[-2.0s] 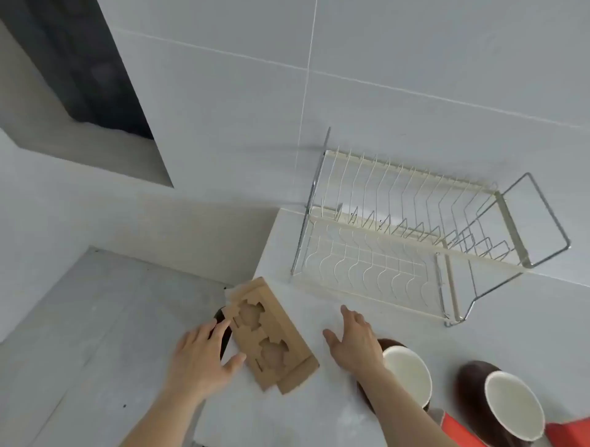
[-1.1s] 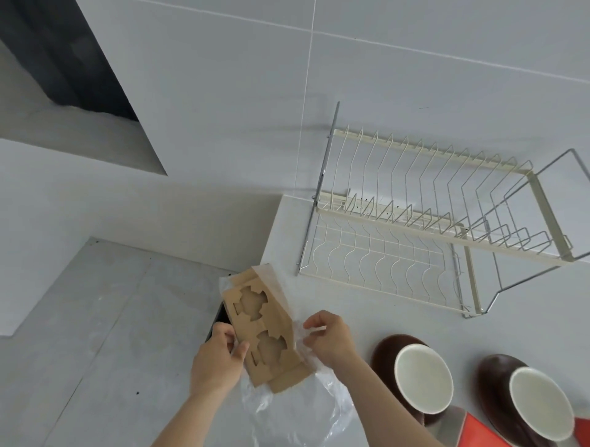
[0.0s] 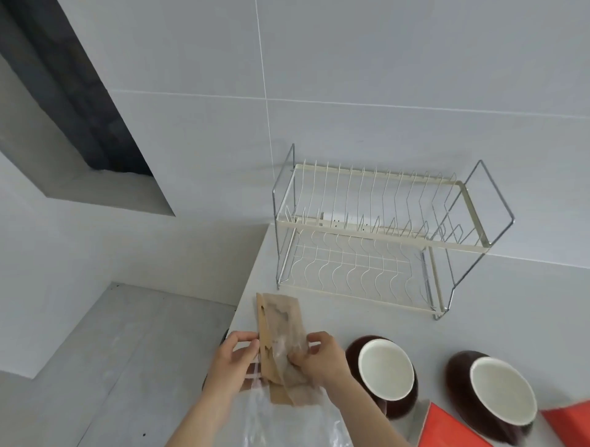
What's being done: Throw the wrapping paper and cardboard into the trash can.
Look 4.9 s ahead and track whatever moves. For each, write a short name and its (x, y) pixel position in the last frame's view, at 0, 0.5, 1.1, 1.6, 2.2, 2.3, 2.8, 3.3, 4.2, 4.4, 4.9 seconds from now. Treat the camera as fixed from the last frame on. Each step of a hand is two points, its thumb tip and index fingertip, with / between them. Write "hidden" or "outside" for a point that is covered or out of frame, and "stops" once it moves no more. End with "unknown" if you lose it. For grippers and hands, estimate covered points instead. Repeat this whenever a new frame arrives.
brown cardboard with clear plastic wrap: (283, 353) (313, 360) (271, 342) (181, 313) (171, 357) (177, 367) (205, 381) (222, 371) (226, 352) stops
left hand: (258, 343)/(262, 341) (287, 364)/(284, 360) (245, 352)/(239, 341) (159, 314)/(152, 307) (155, 353)/(151, 347) (162, 361)/(157, 355) (191, 373)/(190, 369) (202, 367)/(212, 365) (205, 356)/(207, 348) (197, 351)/(200, 342) (161, 302)/(168, 291)
right hand: (290, 352)/(308, 336) (311, 372)/(337, 345) (294, 347)/(290, 324) (192, 309)/(204, 296) (180, 353)/(185, 339) (186, 364)/(191, 352) (211, 377)/(217, 370) (227, 369)/(233, 365) (222, 356)/(234, 351) (213, 351)/(226, 343) (181, 305)/(197, 290)

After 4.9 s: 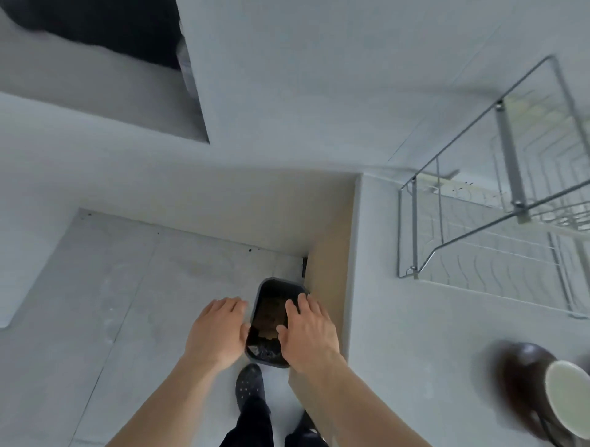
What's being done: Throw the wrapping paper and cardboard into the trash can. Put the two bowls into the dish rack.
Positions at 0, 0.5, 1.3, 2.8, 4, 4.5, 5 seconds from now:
brown bowl with saucer: (551, 392) (551, 392) (551, 392) (538, 354) hidden (448, 227) (445, 227)
left hand: (249, 316)/(248, 296) (311, 313)/(310, 285) (521, 377)/(497, 341) (538, 346)/(513, 353) unknown
right hand: (280, 321)/(290, 296) (355, 330)/(364, 303) (581, 391)/(580, 372) (576, 357)/outside unknown

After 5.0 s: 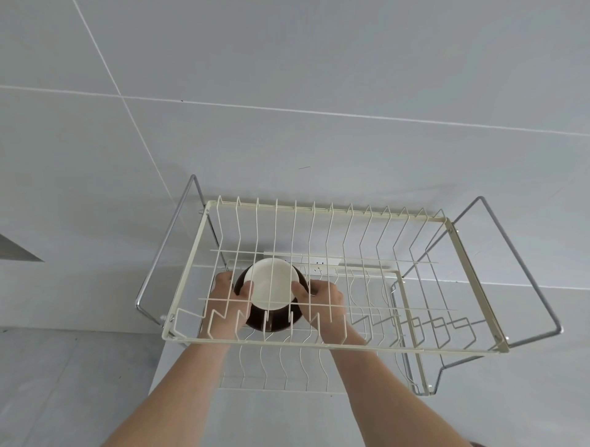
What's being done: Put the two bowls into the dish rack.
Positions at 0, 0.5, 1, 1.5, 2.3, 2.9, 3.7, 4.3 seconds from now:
left hand: (251, 284)/(231, 275) (253, 292)/(245, 251) (260, 271)/(236, 250) (281, 315)/(250, 276) outside/(346, 380) outside/(434, 434) outside outside
right hand: (295, 284)/(303, 304) (291, 281)/(325, 263) unknown

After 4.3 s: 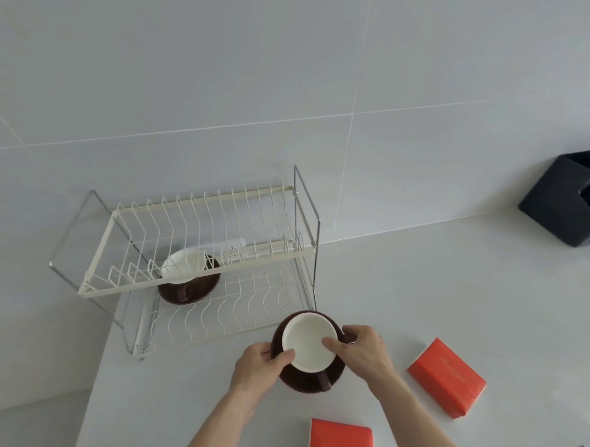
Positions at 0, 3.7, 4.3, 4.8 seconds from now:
brown bowl with saucer: (309, 348) (259, 260) stops
left hand: (295, 354)/(290, 352) (247, 257)/(225, 235) (246, 288)/(217, 258) (275, 343)/(250, 304)
right hand: (326, 341)/(341, 348) (265, 244)/(284, 236) (259, 281)/(272, 247) (298, 325)/(314, 289)

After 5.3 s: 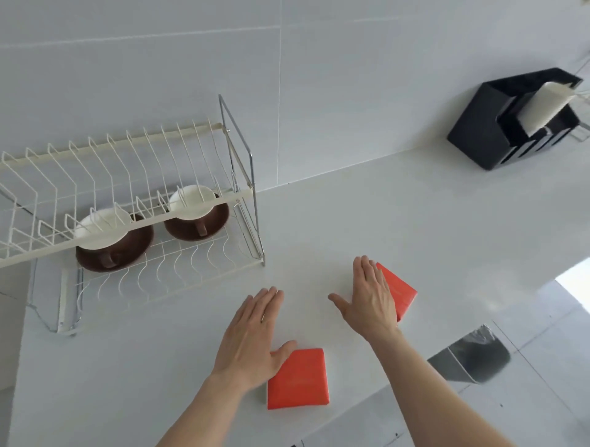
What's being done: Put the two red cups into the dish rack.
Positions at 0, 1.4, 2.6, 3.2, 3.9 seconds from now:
red box-shaped pack: (298, 378) (288, 299) (22, 130) (58, 179) (56, 186)
red box-shaped pack: (395, 291) (360, 258) (188, 141) (195, 181) (199, 178)
left hand: (298, 336)/(280, 285) (295, 329)/(289, 263) (40, 163)/(8, 87) (70, 205)/(56, 143) (60, 203)/(55, 160)
right hand: (331, 291)/(361, 256) (356, 278)/(381, 241) (161, 148)/(150, 84) (172, 181)/(153, 131) (179, 175)/(169, 147)

